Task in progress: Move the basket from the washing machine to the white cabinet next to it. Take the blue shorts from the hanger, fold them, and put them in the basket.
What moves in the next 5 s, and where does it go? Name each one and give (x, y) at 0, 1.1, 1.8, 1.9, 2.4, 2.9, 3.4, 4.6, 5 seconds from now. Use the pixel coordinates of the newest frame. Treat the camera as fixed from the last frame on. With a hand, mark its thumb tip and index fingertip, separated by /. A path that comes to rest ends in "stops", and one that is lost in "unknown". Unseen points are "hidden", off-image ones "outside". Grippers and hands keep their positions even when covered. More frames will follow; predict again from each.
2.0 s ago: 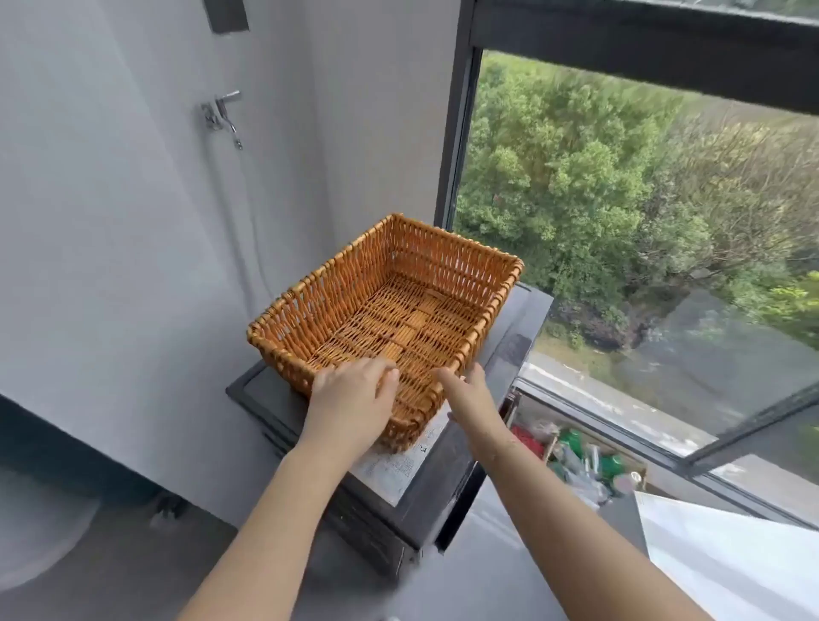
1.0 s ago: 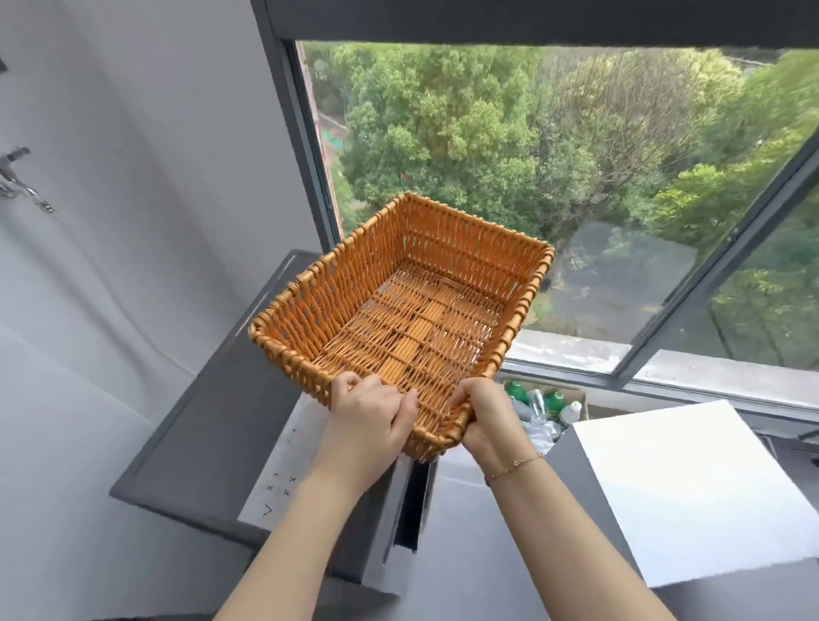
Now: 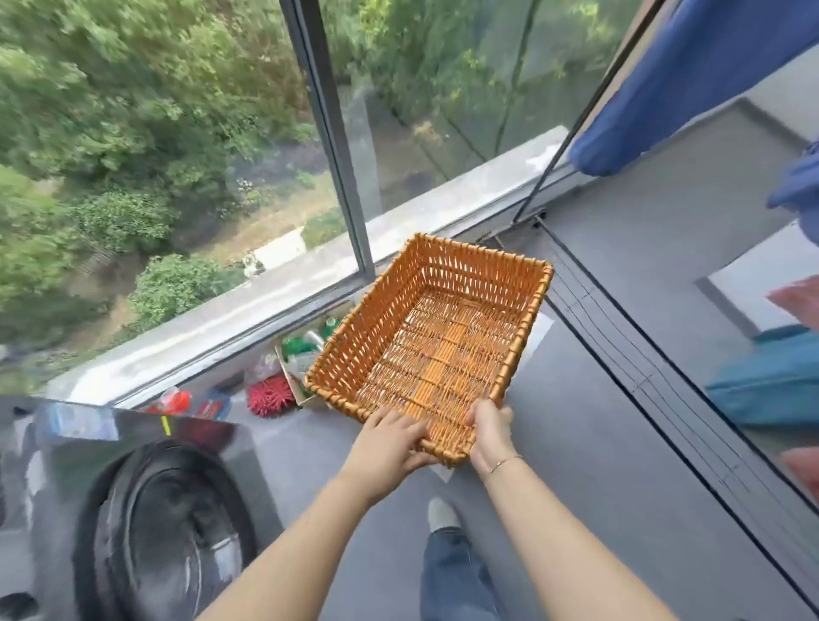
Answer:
wicker basket: (433, 346) (428, 356) (424, 305) stops
left hand: (443, 454)/(428, 436) (451, 412)/(460, 414) (677, 431)/(725, 437) (739, 412)/(791, 413) outside outside unknown
right hand: (473, 421)/(481, 394) (508, 410)/(505, 398) outside/(808, 438) outside outside unknown

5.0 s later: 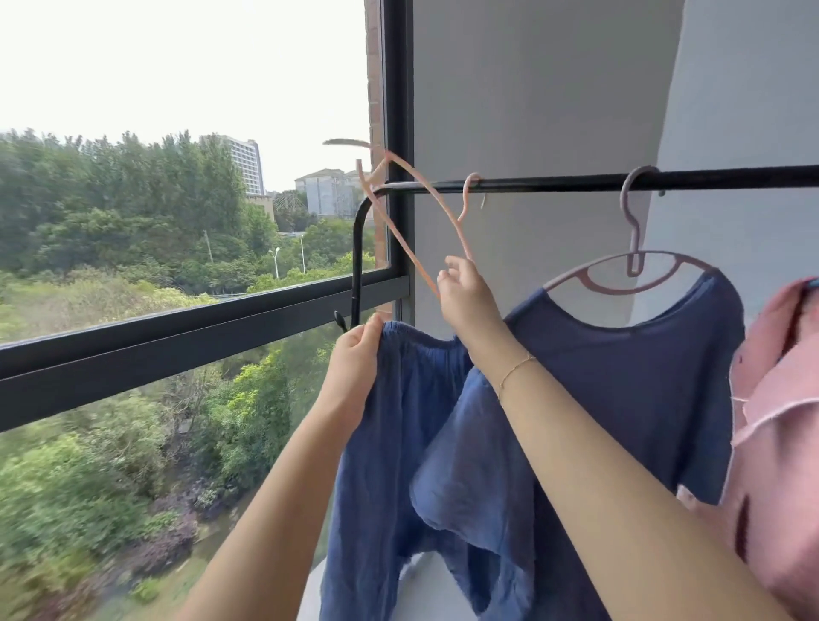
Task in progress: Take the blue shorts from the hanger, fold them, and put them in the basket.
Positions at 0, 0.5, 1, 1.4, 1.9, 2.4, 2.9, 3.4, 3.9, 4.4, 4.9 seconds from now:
blue shorts: (390, 455) outside outside hidden hidden hidden hidden hidden hidden hidden hidden
peach plastic hanger: (429, 228) (604, 301) (604, 301) hidden hidden hidden hidden hidden hidden hidden hidden
left hand: (378, 313)/(399, 341) (410, 449)/(441, 478) unknown
right hand: (446, 268)/(446, 254) (478, 557)/(446, 517) unknown

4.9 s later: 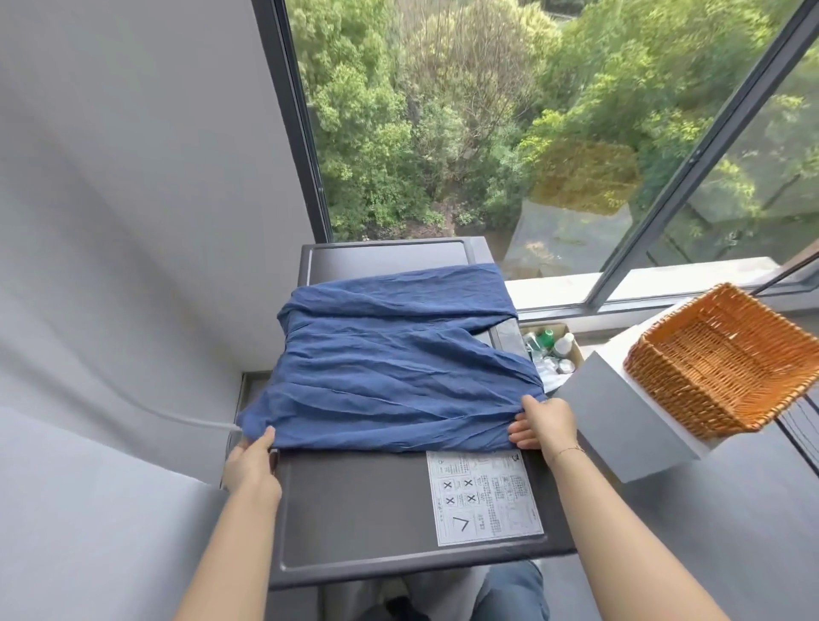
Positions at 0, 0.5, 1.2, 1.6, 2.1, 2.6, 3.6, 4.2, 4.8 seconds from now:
blue shorts: (403, 365) (415, 362) (413, 390) (413, 395) (413, 395) (407, 370) (417, 393) (417, 397) (432, 403)
left hand: (275, 430)/(271, 425) (273, 445)/(255, 423) (286, 460)/(248, 447) (363, 444)/(355, 428) (357, 336)/(362, 326) (357, 322)/(362, 311) (332, 389)/(340, 369) (312, 345)/(318, 360) (275, 381)/(293, 362)
right hand: (528, 406)/(515, 421) (563, 429)/(566, 420) (569, 452)/(618, 449) (484, 442)/(491, 417) (487, 343)/(477, 340) (460, 309)/(454, 316) (519, 350)/(532, 353) (509, 339)/(507, 343) (592, 410)/(616, 381)

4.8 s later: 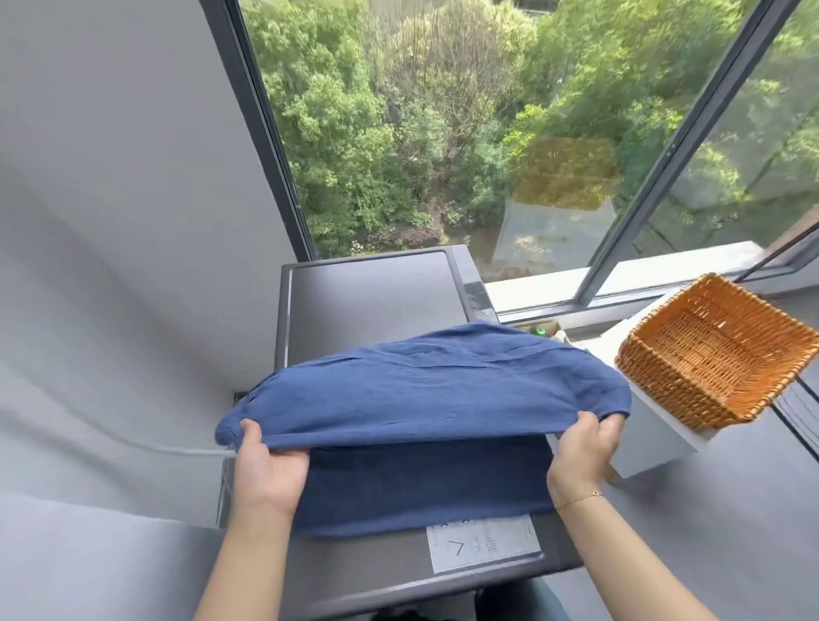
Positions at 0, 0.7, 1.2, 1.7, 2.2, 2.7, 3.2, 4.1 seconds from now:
blue shorts: (420, 423) (408, 438) (399, 440) (396, 446) (402, 455) (409, 456) (411, 451) (405, 457)
left hand: (255, 413)/(273, 392) (251, 487)/(257, 468) (253, 474)/(262, 462) (237, 523)/(229, 484) (240, 536)/(225, 535) (272, 418)/(281, 446) (255, 413)/(220, 411) (538, 401)/(518, 373)
right hand: (581, 418)/(603, 387) (574, 476)/(617, 478) (432, 514)/(424, 462) (487, 505)/(465, 462) (470, 527)/(461, 485) (434, 466)/(435, 432) (451, 456)/(441, 423) (569, 487)/(564, 494)

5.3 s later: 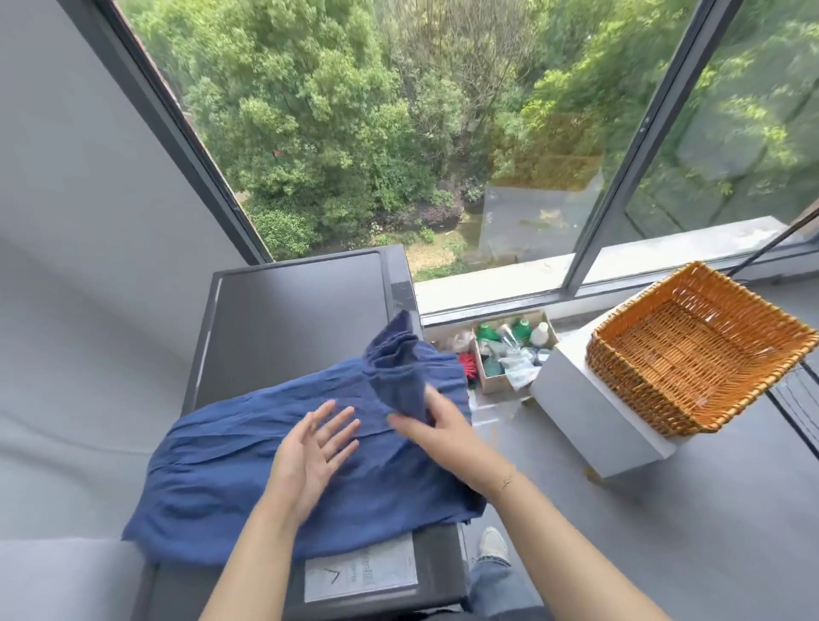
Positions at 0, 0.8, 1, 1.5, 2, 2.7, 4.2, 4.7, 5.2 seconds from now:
blue shorts: (326, 455) (305, 461) (295, 463) (299, 461) (294, 467) (273, 463) (297, 462) (309, 459) (308, 469)
left hand: (315, 412)/(338, 404) (312, 504)/(327, 471) (311, 502)/(325, 469) (314, 460)/(329, 464) (348, 373)/(357, 383) (167, 446)/(169, 410) (256, 490)/(256, 461) (243, 405)/(243, 383) (231, 425)/(238, 413)
right hand: (391, 419)/(386, 397) (366, 462)/(375, 459) (397, 397)/(408, 417) (342, 513)/(328, 507) (344, 488)/(344, 453) (401, 477)/(405, 445) (375, 465)/(391, 427) (397, 351)/(382, 319) (412, 399)/(402, 399)

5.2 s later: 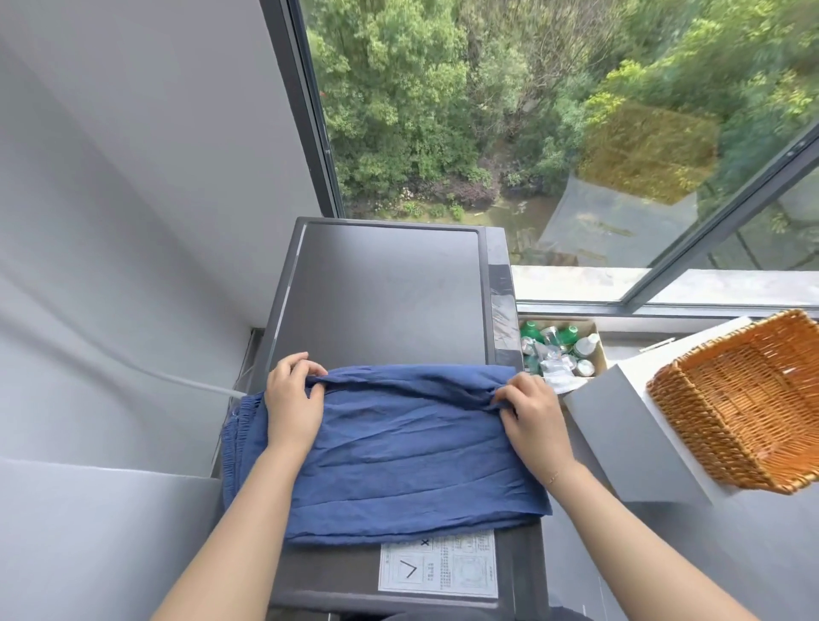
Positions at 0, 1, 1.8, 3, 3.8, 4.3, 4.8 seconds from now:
blue shorts: (390, 451) (390, 451) (381, 455) (376, 455) (402, 478) (389, 470) (402, 490)
left hand: (313, 387)/(323, 377) (478, 412)/(479, 381) (343, 394)/(345, 397) (322, 434)/(296, 431) (315, 490)/(346, 476) (362, 481)/(339, 439) (344, 462)/(350, 471)
right hand: (510, 402)/(502, 400) (511, 411)/(498, 402) (423, 439)/(397, 411) (405, 420)/(399, 410) (480, 449)/(452, 462) (418, 461)/(422, 418) (449, 489)/(461, 467)

